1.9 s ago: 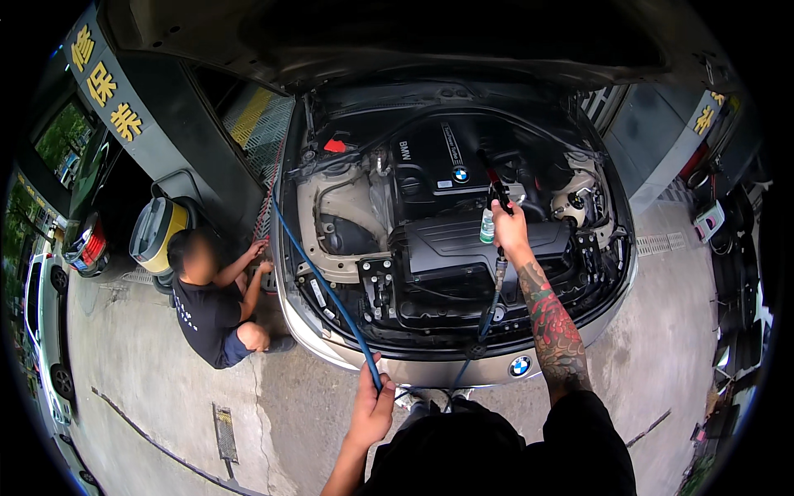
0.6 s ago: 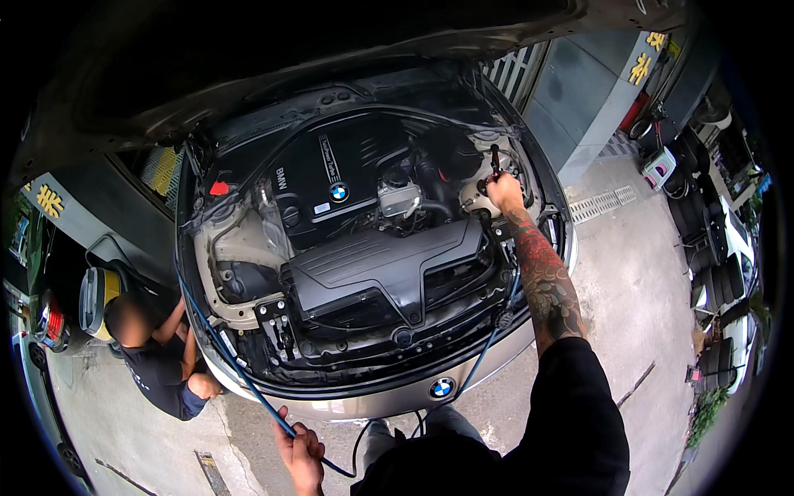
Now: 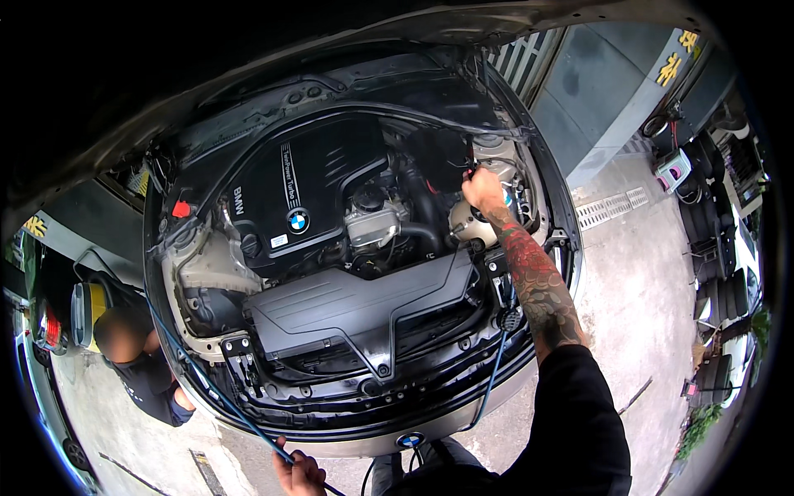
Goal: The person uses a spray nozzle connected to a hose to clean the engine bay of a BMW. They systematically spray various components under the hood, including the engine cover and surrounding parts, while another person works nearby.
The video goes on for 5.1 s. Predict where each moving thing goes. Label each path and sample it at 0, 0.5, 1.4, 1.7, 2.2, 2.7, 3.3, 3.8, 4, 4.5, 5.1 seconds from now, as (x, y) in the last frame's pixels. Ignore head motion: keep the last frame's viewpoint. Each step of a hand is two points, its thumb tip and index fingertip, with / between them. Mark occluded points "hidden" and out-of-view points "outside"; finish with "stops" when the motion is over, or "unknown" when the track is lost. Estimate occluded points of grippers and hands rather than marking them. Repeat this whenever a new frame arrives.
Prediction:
black and red spray gun with small bottle: (475, 171) (412, 151) (444, 150) (370, 156) (252, 198) (203, 256) (411, 433) outside outside outside outside
blue hose: (289, 459) (288, 460) (287, 466) (288, 475) (283, 491) outside outside outside outside outside outside
left hand: (302, 460)/(297, 458) (297, 460)/(296, 454) (303, 468)/(296, 460) (299, 474)/(280, 456) (291, 491)/(276, 476) outside outside/(253, 486) outside outside outside outside
right hand: (466, 173)/(476, 176) (409, 158)/(419, 159) (441, 158)/(451, 160) (366, 160)/(377, 160) (250, 204)/(264, 202) (203, 265)/(215, 261) (402, 443)/(410, 438) outside outside outside outside

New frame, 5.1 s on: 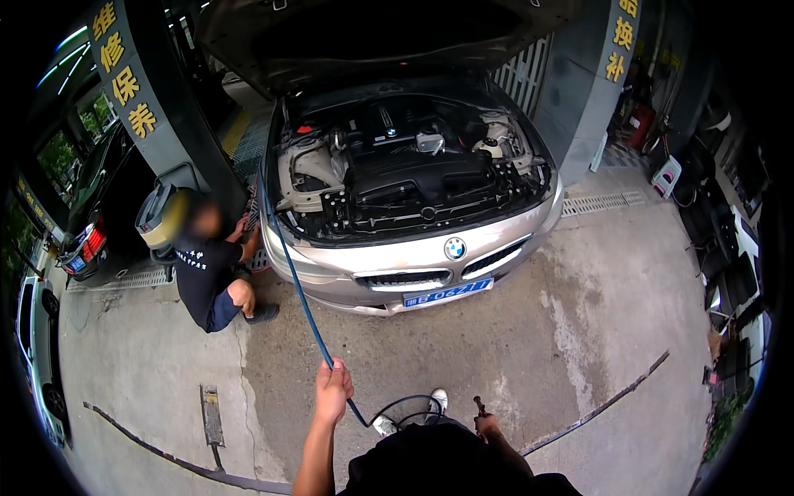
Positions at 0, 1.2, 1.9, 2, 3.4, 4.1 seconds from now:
black and red spray gun with small bottle: (483, 413) (486, 401) (485, 404) (485, 404) (556, 274) (562, 175)
blue hose: (331, 366) (346, 365) (341, 365) (343, 364) (419, 259) (446, 228)
left hand: (339, 362)/(342, 365) (361, 364)/(354, 352) (356, 369)/(348, 353) (357, 368)/(349, 352) (436, 270)/(427, 257) (457, 234)/(447, 224)
right hand: (476, 419)/(476, 423) (483, 411)/(485, 410) (480, 413)/(481, 413) (480, 414)/(482, 414) (555, 278)/(555, 283) (560, 175)/(560, 182)

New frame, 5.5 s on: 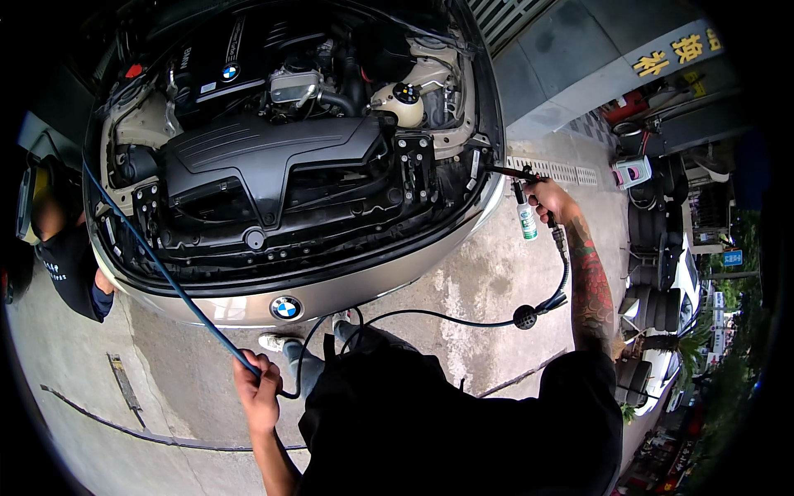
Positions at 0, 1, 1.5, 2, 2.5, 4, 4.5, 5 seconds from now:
black and red spray gun with small bottle: (526, 181) (505, 168) (512, 182) (504, 215) (488, 230) (329, 236) (230, 246) (163, 255)
blue hose: (253, 370) (252, 377) (250, 375) (247, 377) (232, 386) (230, 416) (234, 415) (225, 407)
left hand: (273, 370)/(255, 364) (271, 373)/(252, 369) (270, 371)/(251, 367) (266, 376)/(247, 368) (252, 387)/(231, 378) (253, 415)/(231, 411) (260, 419)/(236, 415) (249, 423)/(227, 417)
right hand: (526, 192)/(528, 194) (504, 177)/(508, 182) (515, 192)/(518, 195) (509, 228)/(512, 229) (491, 241)/(493, 240) (330, 250)/(344, 228) (229, 259)/(244, 252) (165, 263)/(179, 261)

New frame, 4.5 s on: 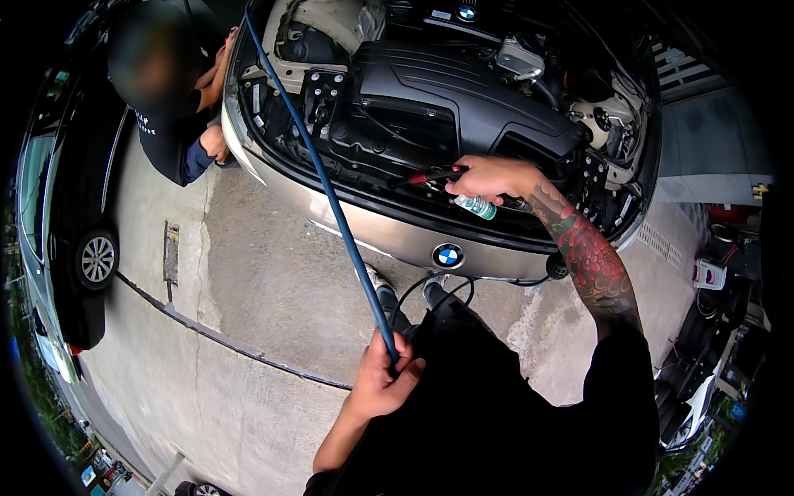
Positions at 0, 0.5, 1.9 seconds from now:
black and red spray gun with small bottle: (452, 176) (353, 146) (459, 349)
blue hose: (392, 352) (384, 340) (342, 372)
left hand: (420, 364)/(401, 354) (407, 365)/(389, 353) (365, 392)/(360, 368)
right hand: (449, 188)/(462, 189) (351, 155)/(374, 162) (447, 359)/(449, 359)

